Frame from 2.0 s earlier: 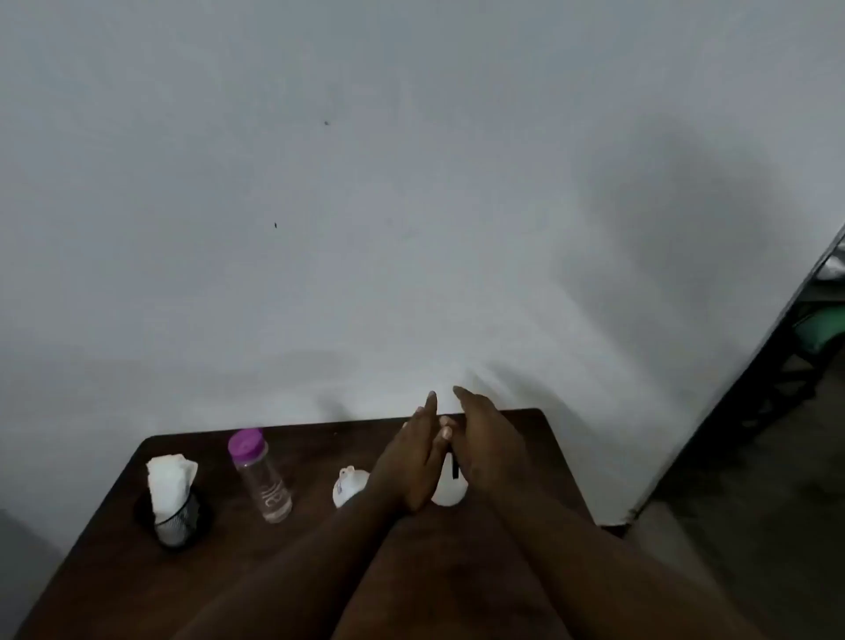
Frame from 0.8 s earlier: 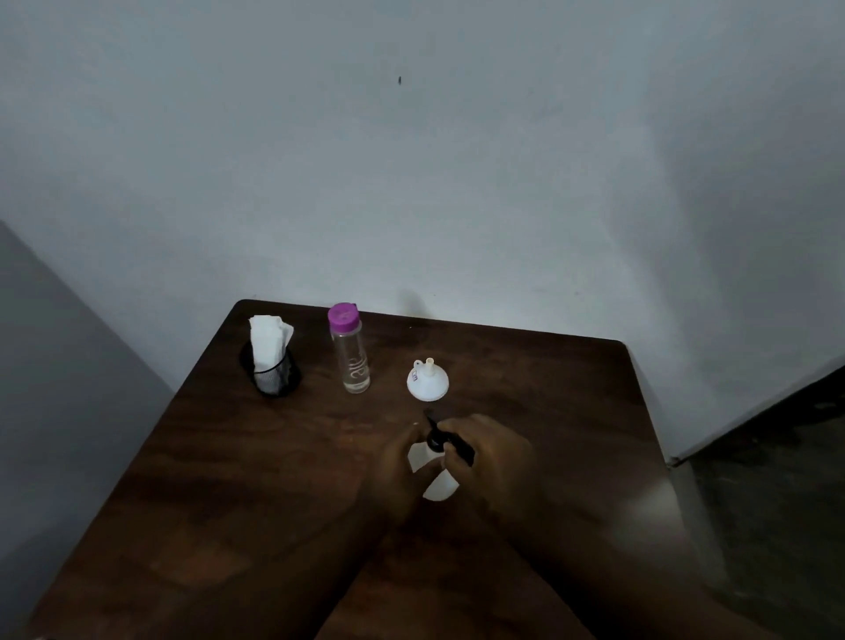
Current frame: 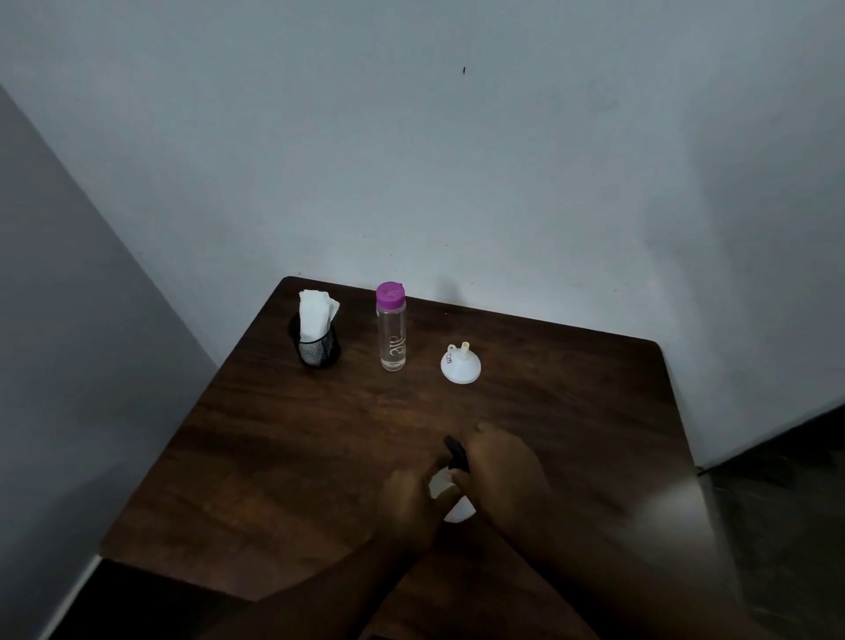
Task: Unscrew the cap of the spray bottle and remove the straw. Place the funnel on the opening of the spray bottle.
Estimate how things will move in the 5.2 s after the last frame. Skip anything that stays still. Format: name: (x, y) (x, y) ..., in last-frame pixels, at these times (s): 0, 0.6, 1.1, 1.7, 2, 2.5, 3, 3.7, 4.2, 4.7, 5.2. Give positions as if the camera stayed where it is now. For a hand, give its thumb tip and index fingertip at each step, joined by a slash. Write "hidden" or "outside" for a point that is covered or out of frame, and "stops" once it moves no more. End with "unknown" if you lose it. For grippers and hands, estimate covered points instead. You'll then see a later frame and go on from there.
white spray bottle body: (452, 496) (463, 466) (465, 467) (461, 467) (461, 466) stops
black spray cap with straw: (457, 454) (466, 423) (465, 424) (464, 427) (464, 426) (464, 425) (491, 420) (563, 407) (627, 441) (629, 529) (549, 558)
left hand: (460, 476)/(448, 451) (467, 452)/(455, 428) (476, 448)/(453, 437) (466, 450)/(459, 430) (463, 447)/(459, 435) (464, 451)/(456, 433) (478, 451)/(458, 432) stops
right hand: (444, 463)/(455, 441) (455, 437)/(467, 418) (450, 437)/(471, 418) (453, 439)/(469, 417) (450, 442)/(473, 418) (448, 437)/(470, 421) (479, 438)/(485, 423) (540, 431)/(550, 414) (592, 462)/(590, 423) (604, 512)/(624, 503) (553, 545)/(557, 543)

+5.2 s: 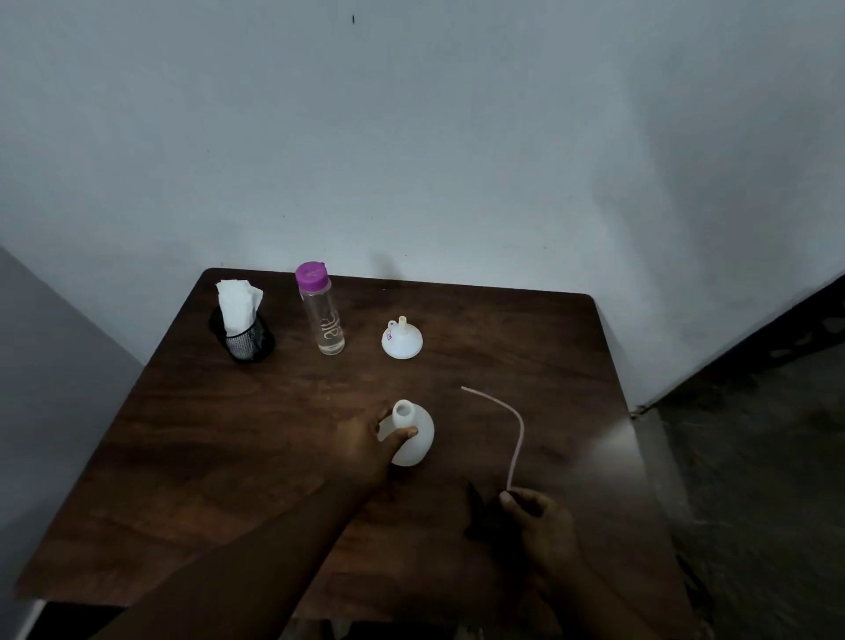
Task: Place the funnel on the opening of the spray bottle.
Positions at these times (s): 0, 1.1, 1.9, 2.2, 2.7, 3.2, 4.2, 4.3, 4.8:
white plastic funnel: (401, 339) (401, 339) (391, 347) (384, 345) (388, 372) (404, 374) (403, 386) stops
left hand: (412, 425)/(395, 402) (392, 436)/(377, 406) (347, 392)/(348, 366) (361, 359)/(349, 325) (360, 364)/(366, 353) (370, 357)/(381, 352) (360, 358)/(368, 360) (347, 344)/(350, 348) (325, 288)/(293, 268)
right hand: (499, 501)/(504, 498) (418, 339)/(417, 331) (415, 329)/(415, 320) (420, 334)/(414, 327) (429, 362)/(426, 360) (434, 358)/(425, 354) (438, 353)/(435, 356) (432, 337)/(429, 343) (328, 305)/(339, 284)

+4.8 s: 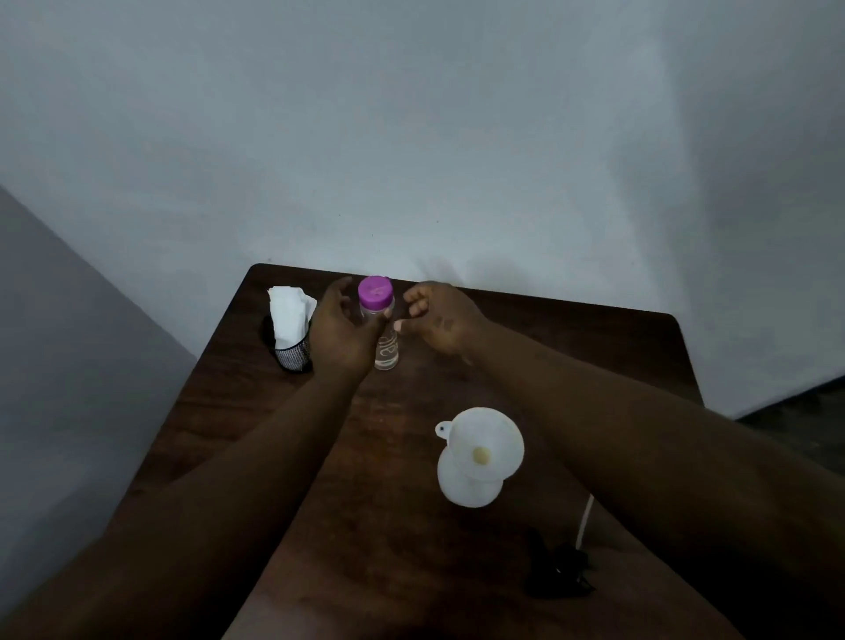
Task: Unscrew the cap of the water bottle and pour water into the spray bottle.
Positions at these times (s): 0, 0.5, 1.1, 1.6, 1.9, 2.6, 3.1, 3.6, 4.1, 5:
clear water bottle: (383, 337) (396, 337) (553, 367) (643, 441) (655, 456) (656, 462) stops
purple bottle cap: (375, 292) (390, 289) (587, 307) (721, 391) (747, 405) (761, 430) (781, 446) (783, 451) (773, 444) (760, 443)
left hand: (392, 310)/(356, 284) (407, 300)/(382, 275) (600, 330)/(593, 291) (749, 413)/(720, 375) (784, 460)/(749, 341) (789, 472)/(739, 399) (827, 514)/(773, 372) (790, 511)/(789, 369) (778, 474)/(778, 383) (778, 483)/(739, 401)
right hand: (394, 330)/(404, 303) (388, 332)/(395, 299) (551, 351)/(563, 309) (692, 421)/(677, 402) (696, 442)/(705, 419) (678, 447)/(705, 422) (691, 459)/(705, 428) (678, 455)/(703, 431) (677, 455)/(704, 416) (671, 462)/(688, 425)

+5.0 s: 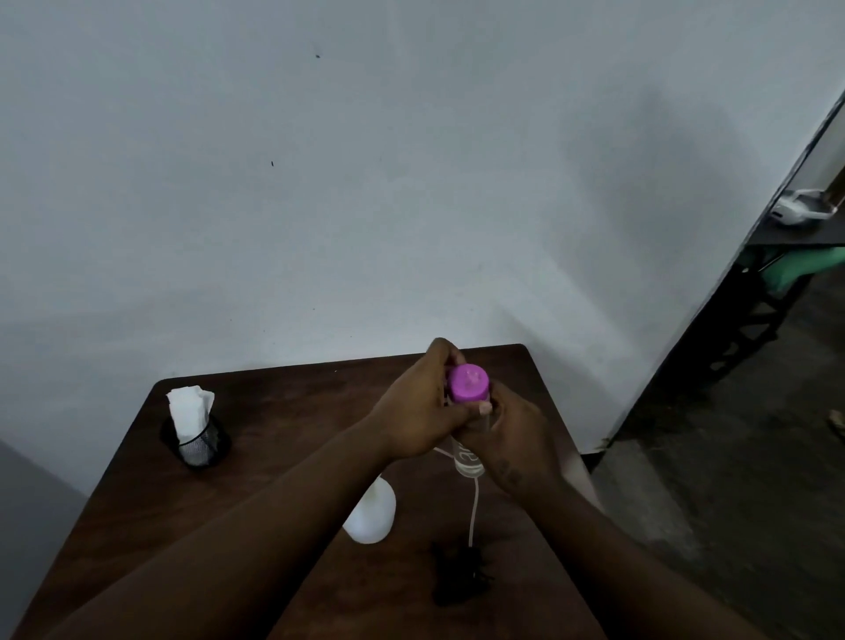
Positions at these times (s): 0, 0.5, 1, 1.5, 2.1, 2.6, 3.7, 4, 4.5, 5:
white plastic funnel: (352, 456) (352, 456) (352, 456) (352, 456) (352, 456) (352, 456) (352, 456) (332, 465) (329, 466) (323, 467)
clear water bottle: (470, 439) (471, 442) (475, 443) (472, 445) (469, 428) (443, 440) (419, 477) (421, 470) (412, 457) (409, 456)
purple bottle cap: (469, 383) (473, 383) (477, 388) (474, 389) (442, 349) (286, 428) (282, 572) stops
left hand: (493, 407)/(467, 366) (498, 418)/(476, 349) (482, 430)/(490, 361) (477, 413)/(493, 371) (457, 374)/(443, 350) (311, 452)/(300, 408) (309, 443)/(321, 465) (326, 458)/(326, 467) (325, 463)/(324, 466) (322, 464)/(324, 469)
right hand: (450, 420)/(464, 396) (457, 420)/(469, 396) (457, 421)/(472, 401) (452, 424)/(469, 403) (447, 427)/(464, 394) (421, 442)/(443, 418) (397, 483)/(413, 456) (398, 475)/(412, 443) (395, 479)/(401, 438) (400, 482)/(404, 437)

